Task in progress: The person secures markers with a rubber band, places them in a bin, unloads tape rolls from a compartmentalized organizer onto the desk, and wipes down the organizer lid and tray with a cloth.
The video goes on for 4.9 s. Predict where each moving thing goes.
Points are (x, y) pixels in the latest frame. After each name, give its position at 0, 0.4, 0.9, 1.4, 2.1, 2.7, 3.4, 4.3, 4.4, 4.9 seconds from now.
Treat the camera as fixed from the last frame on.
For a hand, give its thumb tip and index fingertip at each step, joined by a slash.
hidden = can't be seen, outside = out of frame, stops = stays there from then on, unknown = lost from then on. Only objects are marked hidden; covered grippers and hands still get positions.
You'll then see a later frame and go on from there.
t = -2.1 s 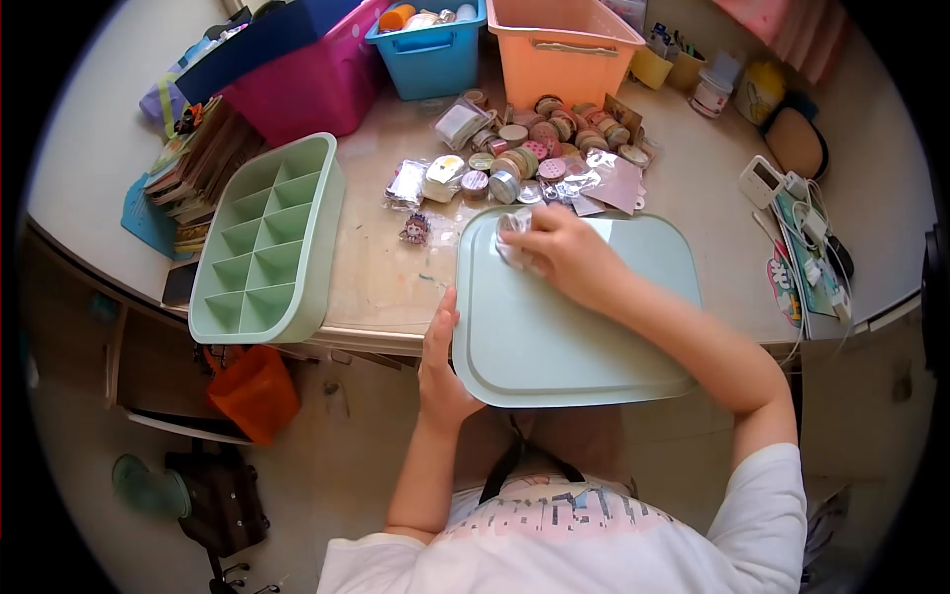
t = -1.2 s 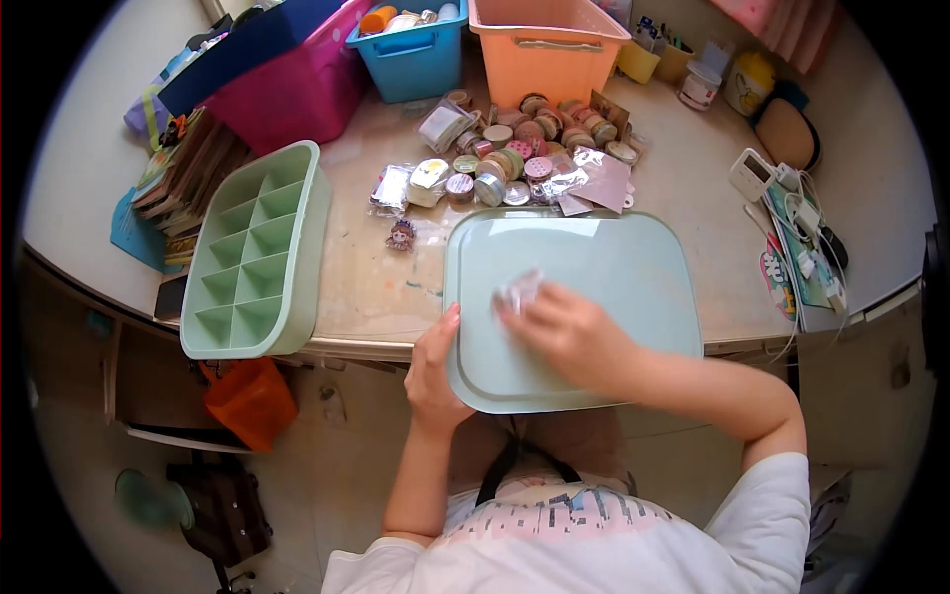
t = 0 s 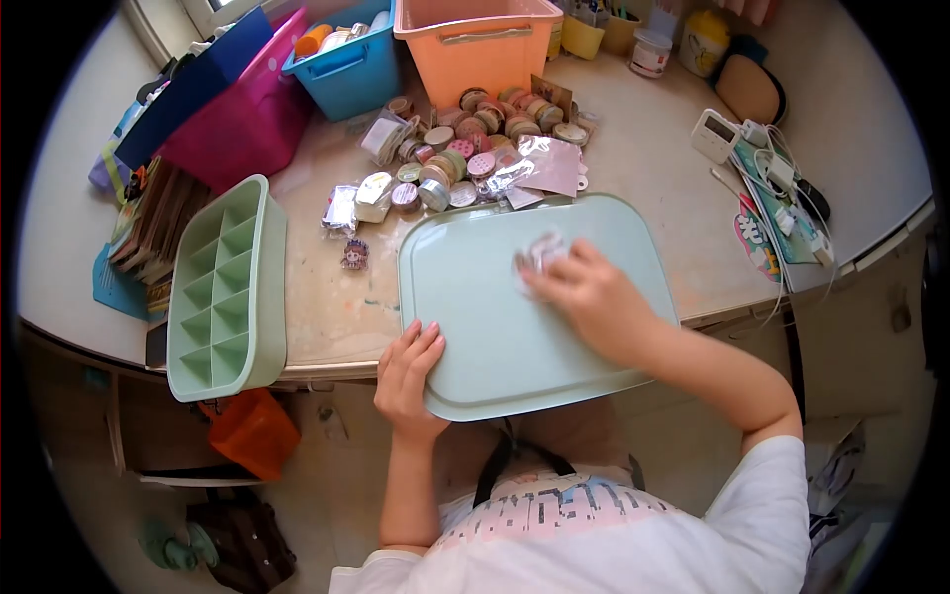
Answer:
pale green plastic lid: (534, 306) (537, 305) (538, 305) (537, 304) (538, 303) (537, 305) (533, 308) (552, 391) (547, 344) (496, 264)
crumpled white cloth: (539, 257) (551, 258) (615, 215) (581, 284) (591, 350) (552, 299) (422, 330) (803, 281) (790, 284) (731, 307)
left hand: (448, 360)/(438, 338) (449, 359)/(439, 340) (448, 359)/(439, 342) (447, 359)/(439, 341) (446, 359)/(439, 340) (446, 357)/(439, 337) (473, 364)/(395, 324) (365, 443)/(369, 428) (349, 352)/(315, 359) (356, 182)/(347, 161)
right hand: (554, 297)/(529, 278) (566, 293)/(546, 279) (629, 237)/(611, 212) (588, 324)/(573, 309) (620, 366)/(604, 352) (569, 340)/(543, 324) (459, 356)/(423, 347) (804, 297)/(811, 280) (801, 304)/(806, 281) (744, 320)/(748, 301)

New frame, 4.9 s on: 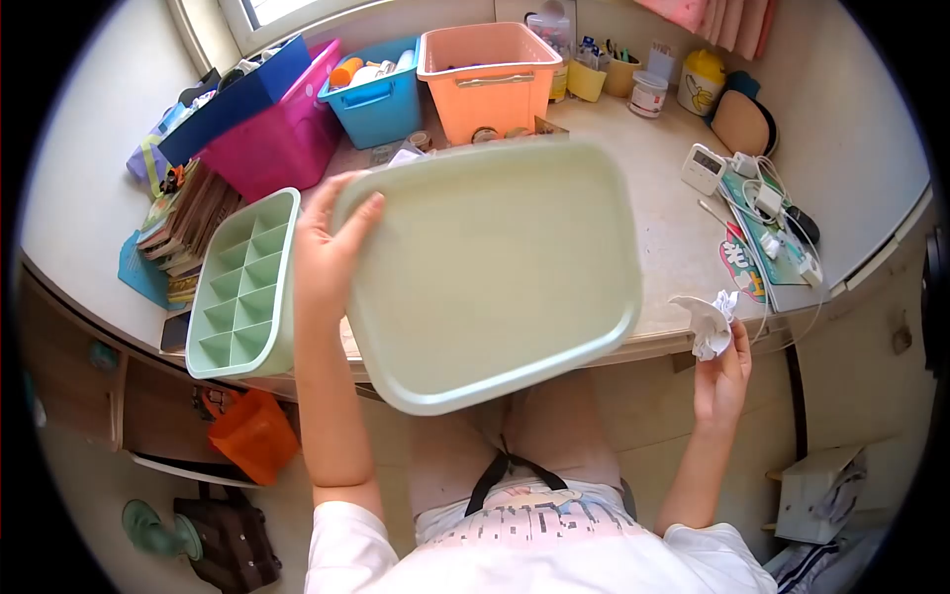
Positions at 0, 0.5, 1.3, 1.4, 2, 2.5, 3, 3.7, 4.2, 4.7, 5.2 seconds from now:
pale green plastic lid: (490, 270) (526, 335) (533, 332) (533, 332) (532, 334) (526, 330) (519, 325) (527, 333) stops
crumpled white cloth: (710, 322) (610, 297) (615, 257) (602, 245) (600, 248) (598, 249) (600, 247) (597, 248) (600, 250) (600, 251) (557, 252)
left hand: (382, 196)/(376, 180) (440, 269)/(427, 247) (417, 273)/(421, 254) (416, 271)/(419, 255) (418, 274)/(420, 257) (417, 272)/(416, 256) (420, 272)/(418, 256) (420, 271)/(419, 258) (418, 279)/(418, 263) (417, 276)/(416, 259) (424, 273)/(427, 257)
right hand: (723, 333)/(726, 315) (634, 307)/(624, 296) (626, 272)/(622, 256) (619, 256)/(613, 242) (614, 261)/(610, 248) (614, 261)/(606, 245) (616, 264)/(607, 246) (615, 261)/(608, 247) (616, 266)/(610, 250) (615, 262)/(608, 247) (568, 261)/(558, 252)

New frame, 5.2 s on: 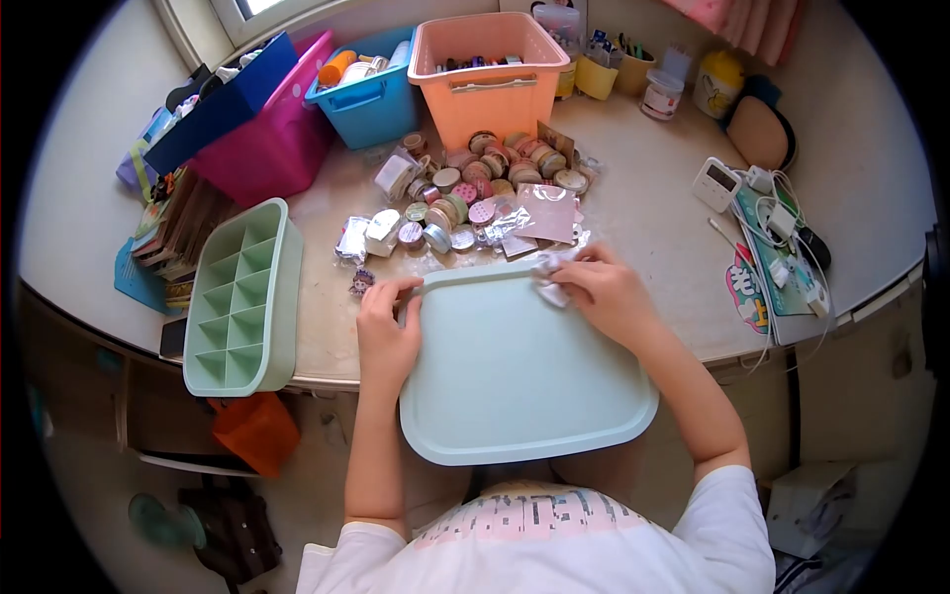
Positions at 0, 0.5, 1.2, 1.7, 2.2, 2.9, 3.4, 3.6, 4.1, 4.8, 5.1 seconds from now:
crumpled white cloth: (554, 278) (598, 274) (552, 276) (579, 266) (469, 286) (538, 271) (463, 281) (574, 268) (488, 282) (576, 270) (617, 291)
left hand: (413, 297)/(417, 281) (414, 297)/(416, 280) (415, 299)/(419, 282) (515, 438)/(509, 388) (505, 459)/(532, 381) unknown
right hand: (565, 288)/(554, 278) (610, 287)/(604, 269) (570, 288)/(549, 267) (590, 283)/(584, 270) (488, 300)/(479, 292) (550, 287)/(543, 277) (480, 301)/(464, 285) (587, 276)/(579, 268) (494, 285)/(490, 280) (585, 274)/(579, 266) (622, 293)/(621, 288)

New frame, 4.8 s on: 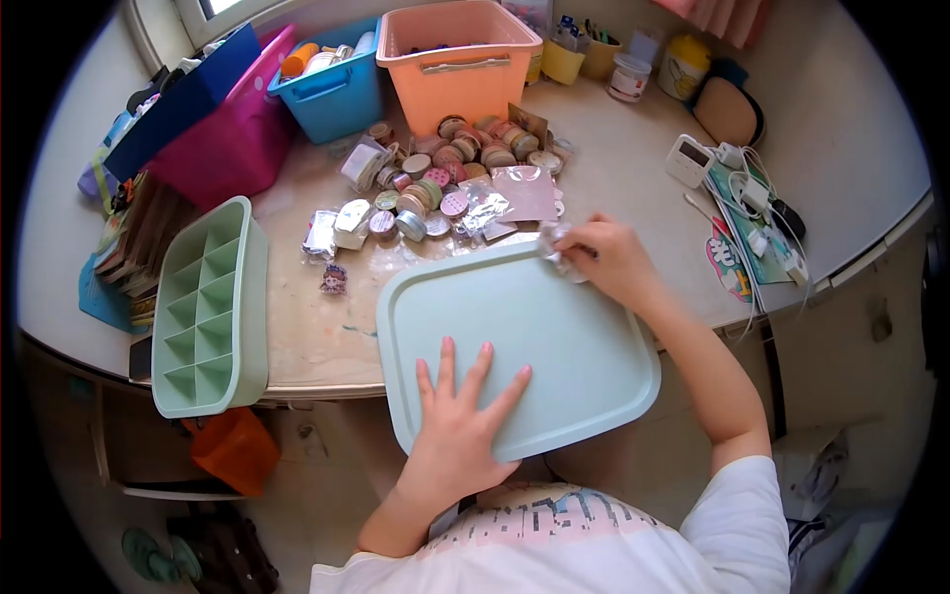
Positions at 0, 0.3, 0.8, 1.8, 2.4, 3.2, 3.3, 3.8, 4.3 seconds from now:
pale green plastic lid: (514, 349) (512, 348) (518, 345) (523, 340) (528, 338) (535, 334) (538, 332) (531, 309) (526, 312)
crumpled white cloth: (558, 249) (603, 269) (612, 284) (631, 345) (629, 335) (642, 365) (633, 337) (634, 354) (630, 367)
left hand: (507, 456)/(533, 373) (510, 454)/(531, 372) (508, 452)/(532, 374) (511, 450)/(529, 374) (513, 445)/(528, 372) (506, 450)/(533, 371) (509, 443)/(529, 367) (510, 414)/(523, 335) (510, 415)/(523, 337)
right hand: (568, 254)/(561, 246) (608, 270)/(606, 264) (616, 283)/(621, 276) (636, 343)/(640, 336) (634, 330)/(640, 324) (646, 358)/(651, 352) (639, 330)/(643, 326) (641, 352)/(644, 349) (637, 377)/(638, 363)

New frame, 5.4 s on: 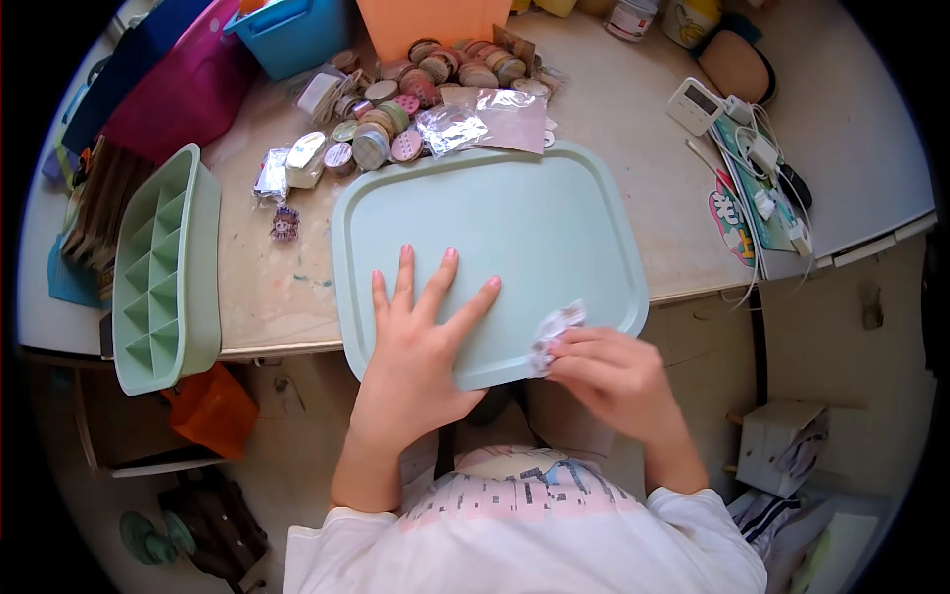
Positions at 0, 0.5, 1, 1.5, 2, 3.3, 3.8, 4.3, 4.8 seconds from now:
pale green plastic lid: (488, 263) (469, 270) (458, 269) (449, 270) (442, 275) (439, 293) (450, 288) (459, 287) (469, 287)
crumpled white cloth: (557, 334) (548, 343) (517, 360) (445, 384) (401, 380) (343, 258) (343, 215) (492, 186) (556, 272)
left hand: (474, 377)/(498, 284) (396, 364)/(411, 305) (400, 358)/(407, 304) (404, 359)/(396, 298) (396, 389)/(374, 409) (452, 410)/(468, 403) (455, 404)/(469, 400) (454, 406)/(470, 398) (458, 408)/(360, 321)
right hand: (553, 374)/(556, 365) (556, 370)/(550, 362) (527, 383)/(521, 371) (458, 399)/(440, 381) (406, 377)/(398, 367) (367, 261)/(340, 259) (372, 235)/(337, 222) (506, 196)/(482, 178) (573, 256)/(549, 232)

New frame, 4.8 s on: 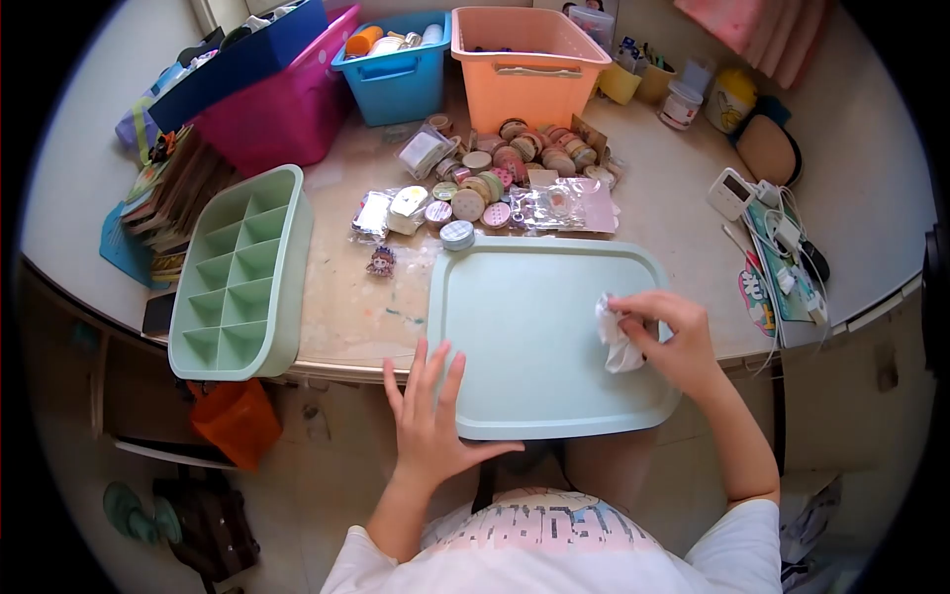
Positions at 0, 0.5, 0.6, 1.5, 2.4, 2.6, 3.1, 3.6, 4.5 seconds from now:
pale green plastic lid: (552, 337) (586, 329) (584, 328) (576, 323) stops
crumpled white cloth: (617, 333) (516, 317) (505, 273) (515, 395) (519, 330) (519, 272) (529, 365) (539, 388) (541, 390)
left hand: (522, 441)/(458, 354) (538, 433)/(466, 333) (533, 431)/(463, 332) (529, 431)/(474, 334) (539, 432)/(484, 347) unknown
right hand: (631, 321)/(616, 300) (538, 317)/(517, 304) (519, 286)/(503, 273) (516, 403)/(503, 395) (522, 322)/(516, 317) (520, 263)/(516, 259) (540, 356)/(525, 353) (552, 385)/(535, 376) (554, 394)/(540, 382)

